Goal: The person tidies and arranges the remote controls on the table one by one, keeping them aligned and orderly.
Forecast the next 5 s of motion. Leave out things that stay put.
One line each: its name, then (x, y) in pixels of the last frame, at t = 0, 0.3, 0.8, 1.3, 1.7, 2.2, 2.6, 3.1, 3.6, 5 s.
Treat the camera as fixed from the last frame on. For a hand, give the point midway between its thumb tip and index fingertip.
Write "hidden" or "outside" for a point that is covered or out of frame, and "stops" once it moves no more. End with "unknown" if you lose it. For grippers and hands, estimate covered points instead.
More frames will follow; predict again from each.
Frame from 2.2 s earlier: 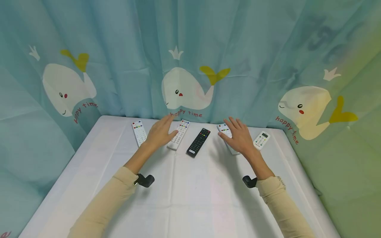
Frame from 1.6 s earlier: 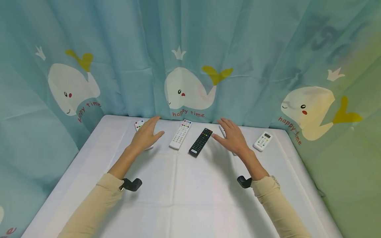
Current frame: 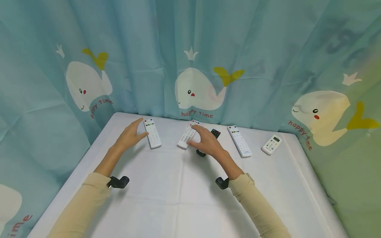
right hand: (189, 135) (181, 137) (172, 139) (165, 142) (163, 143) (158, 144) (158, 144) (158, 144) (157, 144) (154, 144)

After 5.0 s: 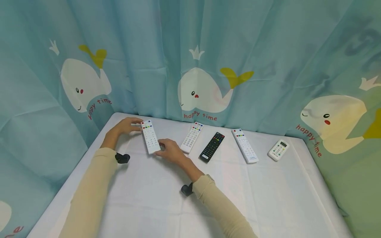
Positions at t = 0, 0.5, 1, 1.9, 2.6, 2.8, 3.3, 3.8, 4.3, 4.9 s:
long white remote control: (150, 137) (152, 139) (154, 143) (154, 152) (154, 159) (154, 160) (154, 165) (153, 168) (150, 168) (148, 167)
left hand: (140, 125) (143, 127) (146, 130) (149, 137) (150, 143) (151, 144) (152, 148) (152, 151) (149, 151) (148, 151)
right hand: (155, 147) (156, 150) (158, 156) (157, 167) (157, 175) (157, 177) (156, 182) (154, 185) (151, 185) (148, 186)

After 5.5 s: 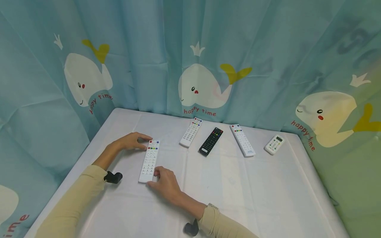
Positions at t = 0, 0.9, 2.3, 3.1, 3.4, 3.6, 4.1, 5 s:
left hand: (150, 145) (149, 138) (171, 135) (178, 136) (181, 137) (183, 137) stops
right hand: (150, 178) (157, 171) (190, 141) (191, 140) (189, 139) (189, 138) (188, 140) (189, 142)

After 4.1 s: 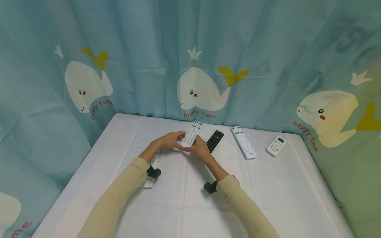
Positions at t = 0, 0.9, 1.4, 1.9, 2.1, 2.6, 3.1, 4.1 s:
white remote with gray buttons: (191, 135) (192, 134) (192, 134) (191, 132) (191, 132) (190, 133) (188, 135) (183, 145)
left hand: (185, 141) (185, 141) (185, 141) (186, 140) (186, 140) (186, 141) (184, 143) (180, 155)
right hand: (188, 143) (189, 145) (189, 144) (189, 142) (189, 142) (190, 143) (189, 144) (185, 156)

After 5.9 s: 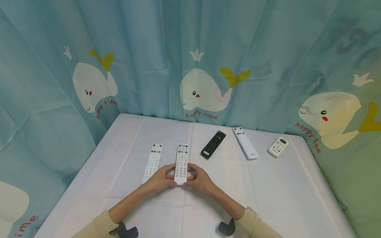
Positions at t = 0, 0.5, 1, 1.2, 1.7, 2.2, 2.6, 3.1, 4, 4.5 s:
left hand: (176, 175) (174, 176) (173, 176) (173, 177) (173, 177) (174, 176) (172, 166) (177, 159) (192, 154) (196, 152)
right hand: (185, 175) (183, 176) (183, 176) (182, 176) (182, 176) (182, 176) (186, 172) (195, 164) (216, 146) (221, 141)

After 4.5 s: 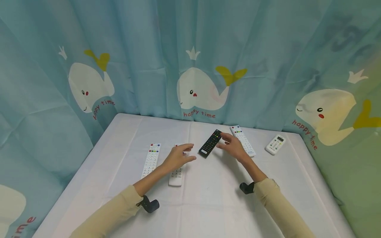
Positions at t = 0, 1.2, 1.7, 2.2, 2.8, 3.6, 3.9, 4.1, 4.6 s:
left hand: (194, 151) (202, 150) (202, 150) stops

